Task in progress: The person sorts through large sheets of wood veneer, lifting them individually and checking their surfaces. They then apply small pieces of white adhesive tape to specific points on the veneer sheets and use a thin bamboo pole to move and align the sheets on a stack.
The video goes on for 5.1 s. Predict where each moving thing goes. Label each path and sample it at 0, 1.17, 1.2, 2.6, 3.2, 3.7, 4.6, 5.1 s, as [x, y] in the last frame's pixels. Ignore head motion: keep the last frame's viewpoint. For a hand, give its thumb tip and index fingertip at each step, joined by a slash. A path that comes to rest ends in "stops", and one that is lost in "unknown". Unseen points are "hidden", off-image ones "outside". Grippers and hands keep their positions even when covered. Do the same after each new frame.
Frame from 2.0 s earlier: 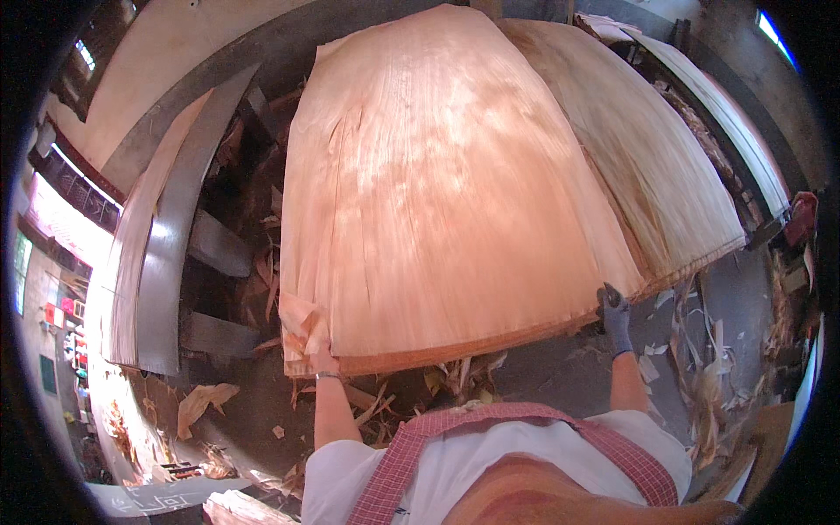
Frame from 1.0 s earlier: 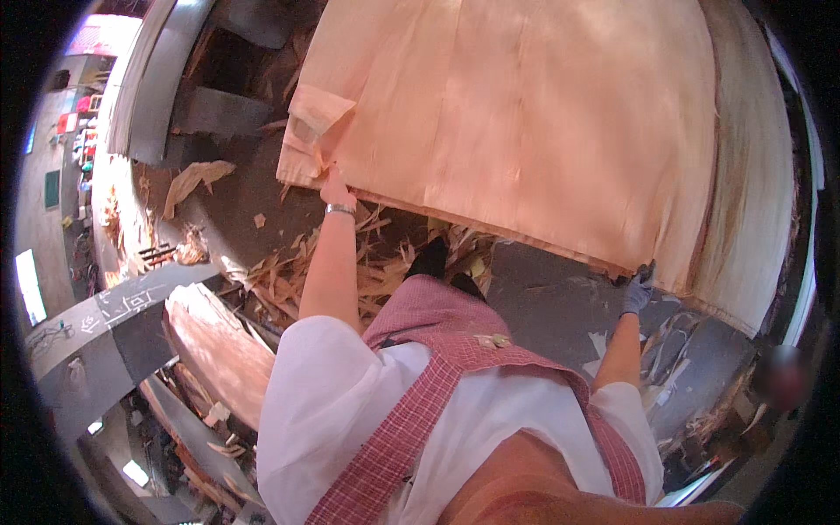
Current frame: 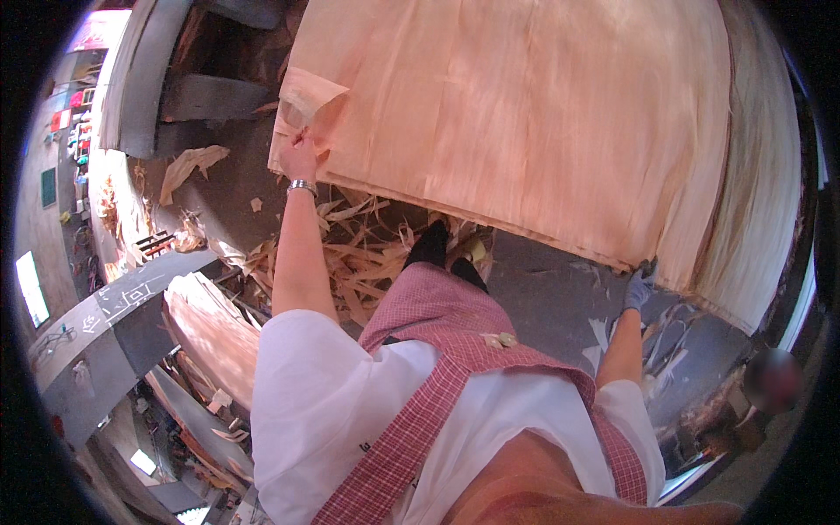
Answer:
large veneer sheet: [501, 89] [500, 96] [501, 97] [497, 99] [524, 80] outside stops
thin bamboo pole: hidden hidden hidden hidden [661, 212] [713, 258] outside [112, 74]
small knife: hidden hidden hidden hidden hidden hidden [197, 78] [148, 133]
left hand: [306, 132]/[307, 135] [322, 154]/[311, 156] [324, 154]/[312, 157] [335, 158]/[320, 160] [395, 174]/[378, 146] [428, 179]/[415, 143] [193, 249]/[171, 219] [120, 185]/[115, 176]
right hand: [646, 261]/[656, 257] [646, 262]/[659, 257] [647, 262]/[660, 258] [642, 255]/[652, 252] [622, 282]/[638, 280] [619, 368]/[616, 376] [169, 35]/[178, 45] [136, 114]/[139, 120]

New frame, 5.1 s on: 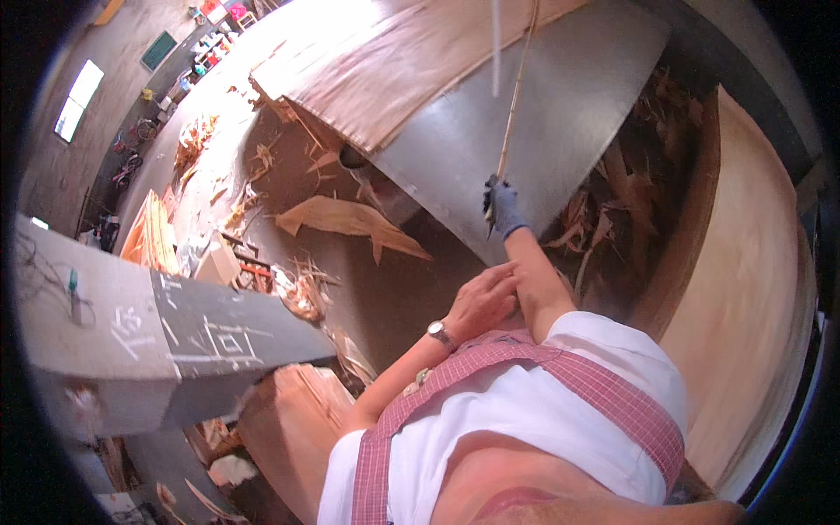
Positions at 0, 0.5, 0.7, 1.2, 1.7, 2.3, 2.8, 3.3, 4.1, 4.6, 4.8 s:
large veneer sheet with splits: [420, 52] [420, 52] [420, 52] [392, 63] [374, 46] [344, 46] [373, 66] [420, 70] [477, 81] [485, 87] [499, 85]
thin bamboo pole: [517, 85] [398, 67] [381, 62] [378, 45] hidden hidden hidden hidden hidden hidden hidden
small knife: [491, 217] [370, 150] [382, 123] [377, 92] [317, 50] [313, 71] [369, 146] [434, 211] [527, 217] hidden hidden
left hand: [510, 293]/[522, 277] [346, 159]/[349, 168] [328, 140]/[324, 151] [323, 104]/[318, 112] [313, 107]/[315, 110] [289, 81]/[292, 92] [273, 122]/[287, 125] [300, 114]/[306, 115] [354, 106]/[358, 112] [372, 122]/[370, 129] [377, 122]/[373, 126]
right hand: [493, 173]/[489, 184] [364, 148]/[376, 144] [375, 121]/[402, 114] [370, 88]/[388, 85] [309, 52]/[321, 45] [309, 72]/[309, 77] [360, 142]/[367, 143] [419, 197]/[438, 208] [522, 198]/[533, 221] [499, 218]/[507, 230] [520, 241]/[530, 257]

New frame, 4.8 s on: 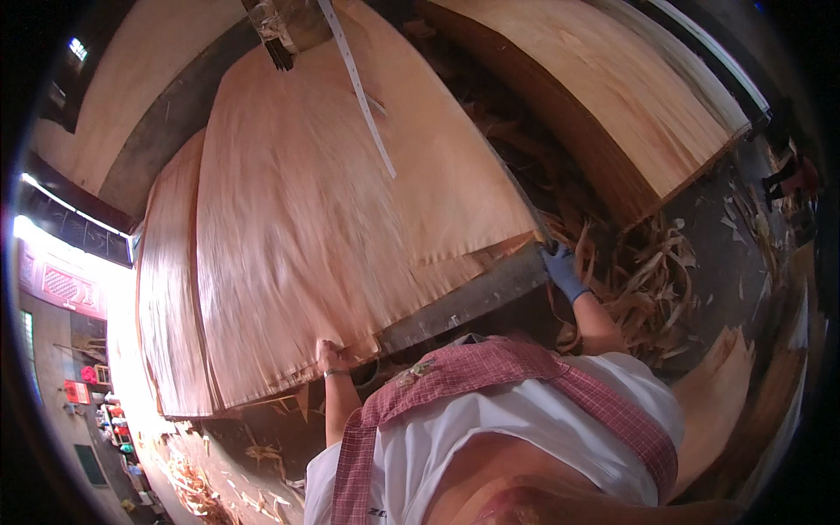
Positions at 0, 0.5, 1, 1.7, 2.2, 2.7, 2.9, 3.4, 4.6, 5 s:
large veneer sheet with splits: [361, 190] [383, 202] [363, 225] [391, 198] stops
thin bamboo pole: hidden [526, 158] [356, 215] [294, 206] stops
narrow veneer patch piece: hidden hidden [412, 396] [412, 396] [412, 396] [400, 407] [405, 414] [449, 434] [454, 249] [319, 232]
small knife: hidden hidden hidden hidden hidden hidden hidden [438, 431] [493, 44] [440, 53]
left hand: [323, 337]/[326, 343] [318, 350]/[324, 352] [323, 350]/[331, 349] [436, 417]/[430, 414] [396, 374]/[390, 370] [415, 404]/[415, 401] [418, 423]/[416, 420] [465, 455]/[460, 455] [501, 356]/[487, 374] [374, 262]/[363, 272]
right hand: [538, 246]/[549, 244] [585, 276]/[592, 276] [390, 258]/[393, 269] [308, 336]/[299, 332] [312, 324]/[301, 312] [312, 320]/[303, 307] [307, 330]/[299, 322] [452, 427]/[436, 442] [502, 53]/[483, 43] [356, 54]/[352, 52]

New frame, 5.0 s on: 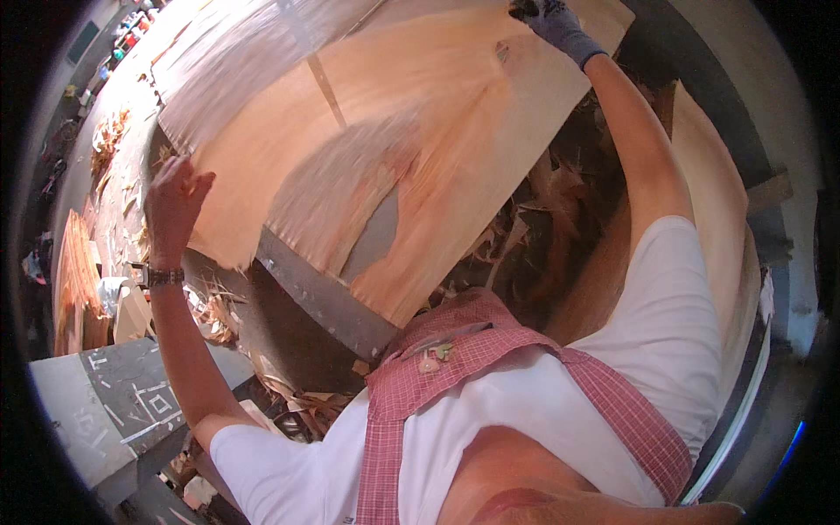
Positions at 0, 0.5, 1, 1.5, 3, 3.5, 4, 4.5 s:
narrow veneer patch piece: [335, 92] [382, 90] [421, 152] [417, 147] [414, 153] [417, 146] [422, 142] [419, 149]
small knife: [573, 109] [552, 69] [539, 48] [521, 46] [526, 67] [526, 66] [524, 66] [473, 69]
left hand: [206, 174]/[187, 173] [331, 162]/[319, 145] [387, 203]/[381, 191] [398, 209]/[392, 195] [390, 220]/[373, 205] [393, 225]/[374, 208] [397, 240]/[379, 209] [364, 250]/[348, 244]
right hand: [517, 10]/[521, 6] outside [520, 54]/[515, 38] [503, 14]/[504, 21] [518, 72]/[506, 66] [515, 71]/[504, 67] [513, 74]/[505, 65] [469, 82]/[461, 71]

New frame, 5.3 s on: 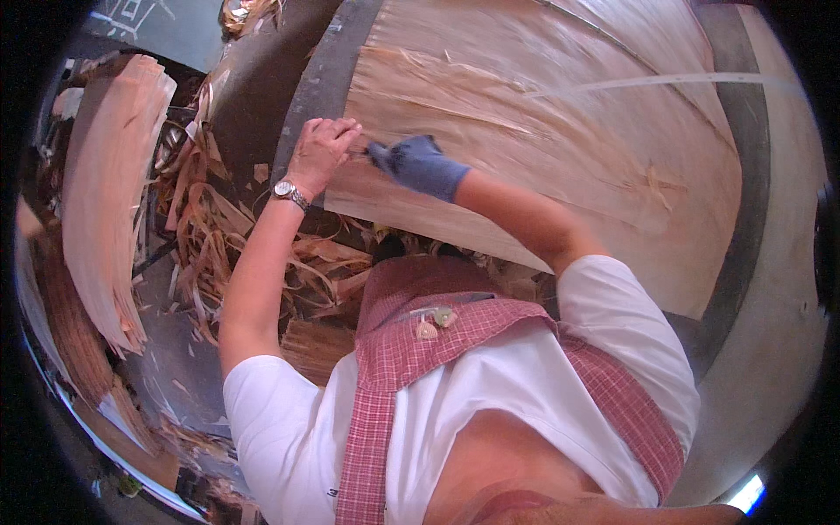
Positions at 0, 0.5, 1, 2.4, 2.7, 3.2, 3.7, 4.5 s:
small knife: [370, 152] [503, 172] [575, 195] [596, 137] [484, 85] [394, 64] [516, 109] [591, 170]
left hand: [343, 156]/[359, 129] [406, 162]/[401, 121] [494, 165]/[517, 138] [545, 139]/[541, 115] [428, 86]/[413, 67] [401, 81]/[393, 66] [426, 84]/[419, 66] [562, 157]/[558, 132]
right hand: [387, 163]/[383, 154] [516, 180]/[510, 171] [578, 203]/[575, 197] [601, 144]/[599, 138] [491, 95]/[494, 90] [411, 71]/[413, 64] [524, 118]/[521, 113] [593, 177]/[589, 172]

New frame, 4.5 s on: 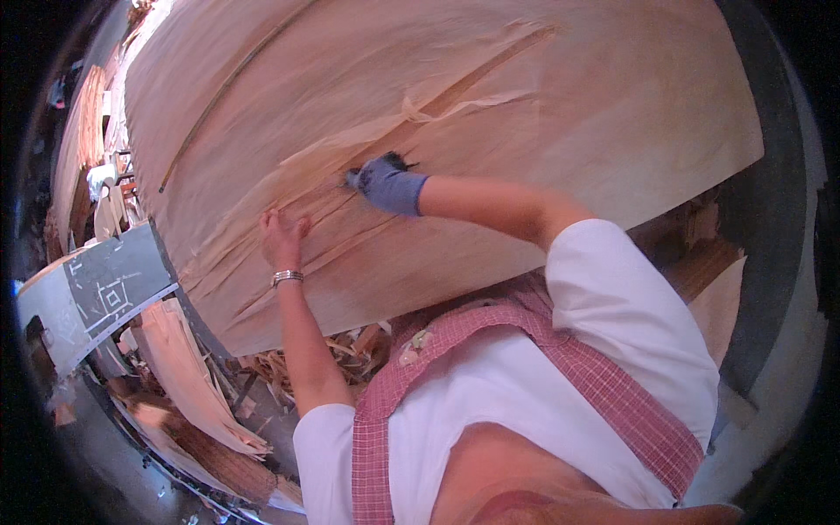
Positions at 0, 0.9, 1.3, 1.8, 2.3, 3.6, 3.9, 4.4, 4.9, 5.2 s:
small knife: [352, 180] [478, 117] [551, 100] [471, 56] hidden hidden hidden hidden hidden hidden
white adhesive tape strip: [120, 314] [120, 314] [120, 314] [120, 314] [120, 314] [120, 314] [120, 314] [120, 314] [136, 368] [146, 369]
left hand: [302, 220]/[277, 210] [395, 196]/[374, 173] [396, 195]/[377, 169] [401, 189]/[387, 174] [426, 194]/[416, 167] [429, 225]/[415, 163] [413, 232]/[398, 197] [85, 323]/[85, 308] [101, 427]/[78, 394] [88, 423]/[89, 416]
right hand: [360, 184]/[357, 180] [489, 122]/[482, 117] [555, 102]/[548, 91] [473, 70]/[473, 52] [615, 308]/[620, 304] [619, 294]/[628, 291] [579, 280]/[585, 275] [102, 375]/[84, 373] [81, 422]/[75, 408] [96, 395]/[88, 389]

